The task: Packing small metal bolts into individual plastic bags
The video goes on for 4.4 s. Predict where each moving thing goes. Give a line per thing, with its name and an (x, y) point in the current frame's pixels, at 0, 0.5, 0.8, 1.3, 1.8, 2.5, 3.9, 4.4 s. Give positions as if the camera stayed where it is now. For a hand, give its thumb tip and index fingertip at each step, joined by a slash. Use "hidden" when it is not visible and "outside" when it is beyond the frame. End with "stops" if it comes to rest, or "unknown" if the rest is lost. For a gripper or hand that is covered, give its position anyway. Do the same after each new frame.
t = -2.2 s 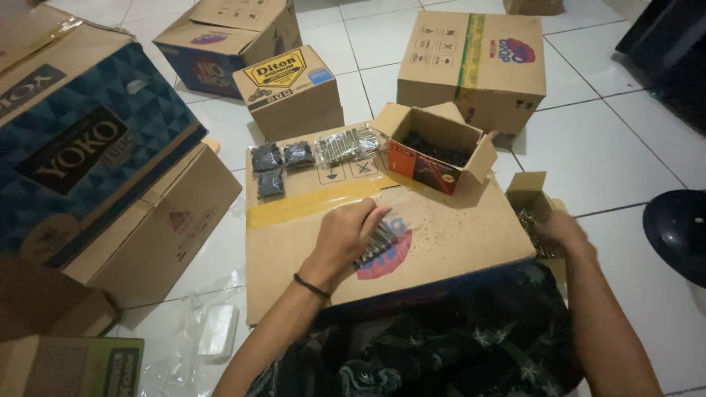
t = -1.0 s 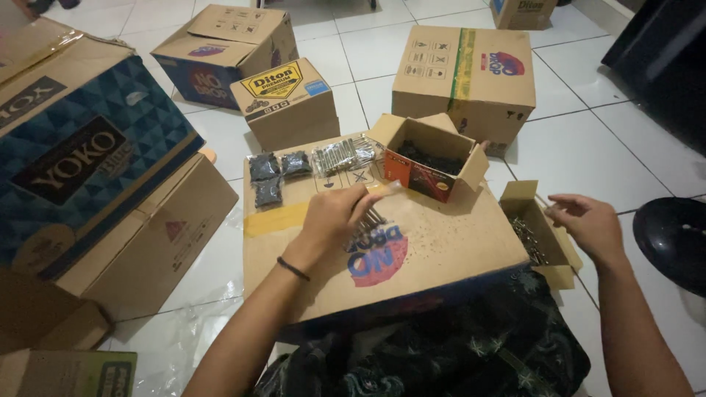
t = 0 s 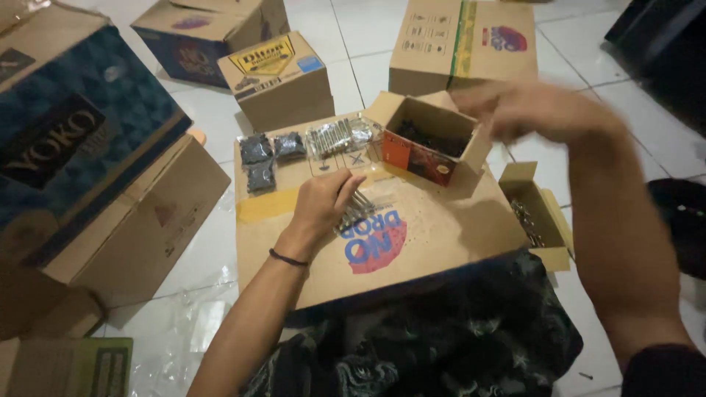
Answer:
small metal bolt: (454, 198) (449, 160) (422, 168) (406, 178) (413, 170) (393, 182) (380, 198) hidden
left hand: (361, 179)/(342, 196) (361, 181)/(349, 189) (363, 182)/(352, 191) (361, 182)/(353, 190) (360, 182)/(352, 189) (360, 180)/(353, 189) (375, 198)/(373, 193) (374, 197)/(371, 202)
right hand: (490, 128)/(460, 117) (466, 161)/(466, 147) (435, 173)/(434, 155) (415, 182)/(417, 154) (417, 168)/(426, 149) (396, 173)/(397, 158) (390, 195)/(384, 188) (433, 152)/(578, 182)

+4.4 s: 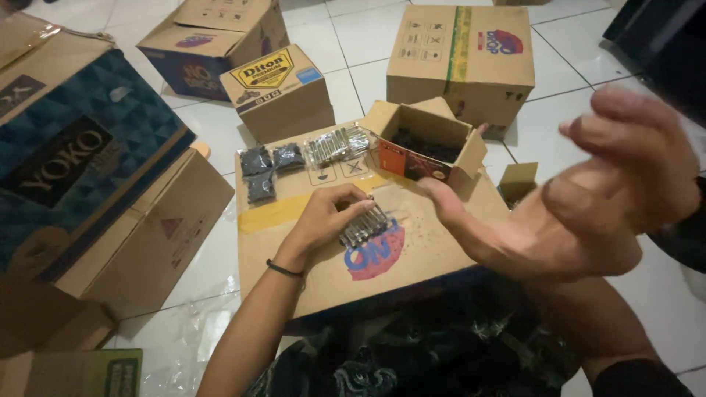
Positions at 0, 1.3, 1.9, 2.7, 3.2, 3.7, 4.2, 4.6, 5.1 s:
left hand: (373, 204)/(371, 209) (373, 207)/(371, 209) (373, 205)/(370, 207) (373, 206)/(371, 208) (372, 205)/(371, 207) (369, 205)/(370, 203) (361, 203)/(363, 195) (363, 206)/(364, 198) (363, 206)/(364, 205)
right hand: (421, 160)/(557, 188) (460, 260)/(450, 172) (431, 251)/(398, 211) (453, 240)/(443, 180) (476, 218)/(473, 228) (508, 223)/(514, 229) (507, 227)/(516, 230) (506, 234)/(520, 240) (532, 215)/(529, 216)

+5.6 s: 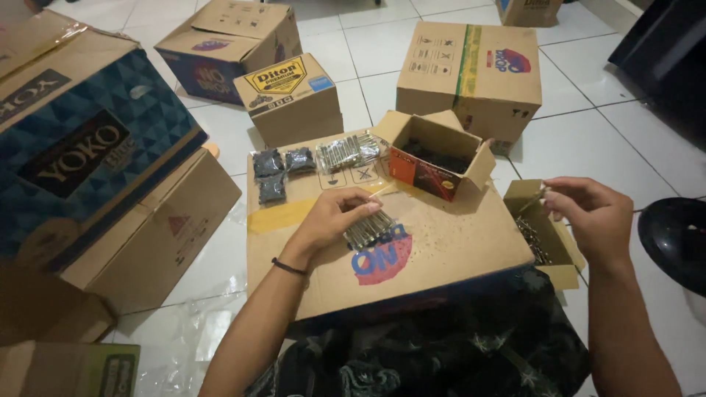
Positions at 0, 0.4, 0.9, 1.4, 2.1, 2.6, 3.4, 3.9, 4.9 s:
small metal bolt: (531, 202) (451, 224) (429, 198) (419, 202) (414, 193) (400, 193) (386, 198) (387, 212) hidden
right hand: (547, 196)/(549, 184) (455, 219)/(459, 208) (440, 194)/(446, 178) (425, 193)/(429, 177) (429, 194)/(437, 180) (413, 198)/(418, 185) (399, 203)/(402, 190) (398, 217)/(396, 210) (423, 214)/(428, 162)

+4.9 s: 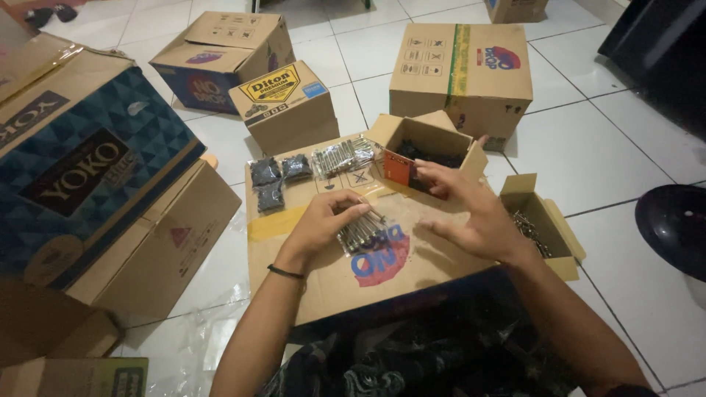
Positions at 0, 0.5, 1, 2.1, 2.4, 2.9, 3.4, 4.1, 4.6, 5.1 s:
clear plastic bag of bolts: (361, 229) (330, 207) (344, 218) (323, 223) (328, 227) (332, 232) (353, 230) (354, 228) (343, 223) (303, 217)
left hand: (369, 210)/(371, 206) (339, 183)/(340, 183) (348, 196)/(348, 200) (326, 200)/(330, 203) (335, 208)/(338, 209) (339, 210)/(342, 208) (356, 209)/(356, 210) (358, 210)/(358, 204) (348, 201)/(351, 197) (303, 199)/(313, 202)
right hand: (418, 222)/(419, 171) (401, 191)/(393, 134) (560, 153)/(543, 157) (385, 151)/(337, 202) (383, 149)/(336, 191) (480, 214)/(435, 217) (508, 236)/(515, 240) (528, 245)/(532, 250) (497, 197)/(436, 207) (353, 159)/(311, 213)

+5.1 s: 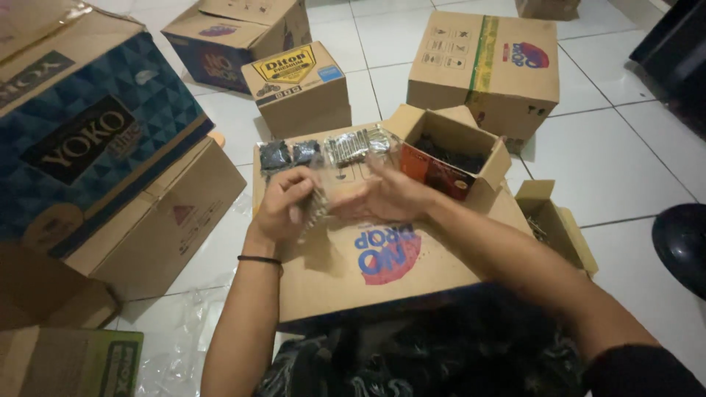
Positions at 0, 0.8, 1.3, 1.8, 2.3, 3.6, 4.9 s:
clear plastic bag of bolts: (313, 205) (314, 234) (333, 216) (332, 219) (359, 218) stops
left hand: (314, 186)/(325, 190) (332, 214)/(329, 212) (344, 192)/(344, 196) (341, 196)/(338, 201) (374, 196)/(369, 199) (366, 197)/(362, 202) (371, 201)/(369, 206)
right hand: (371, 148)/(322, 202) (402, 199)/(424, 206) (574, 152)/(579, 185) (527, 252)/(534, 253) (526, 247)/(537, 254) (529, 249)/(530, 238) (538, 247)/(541, 252)

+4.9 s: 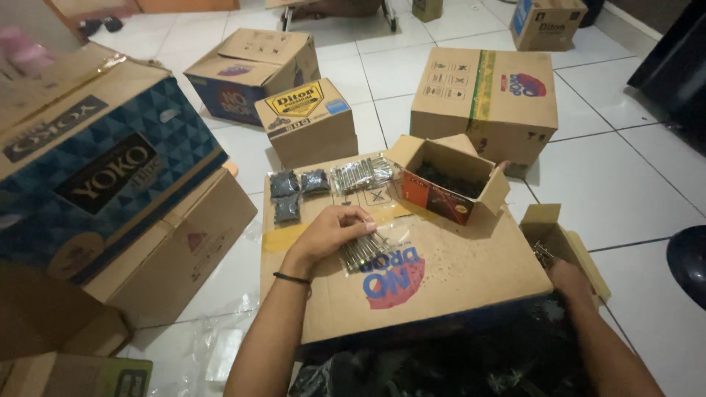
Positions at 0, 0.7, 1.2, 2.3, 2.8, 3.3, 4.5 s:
small metal bolt: hidden hidden (545, 258) hidden (403, 214) (399, 216) hidden
left hand: (376, 228)/(374, 233) (376, 228)/(374, 233) (377, 228)/(374, 232) (376, 227)/(375, 231) (376, 226)/(376, 220) stops
right hand: (548, 272)/(552, 278) (540, 272)/(548, 273) (541, 267)/(545, 265) (551, 227)/(555, 216) (417, 207)/(431, 193) (423, 215)/(407, 220) (390, 247)/(381, 228)

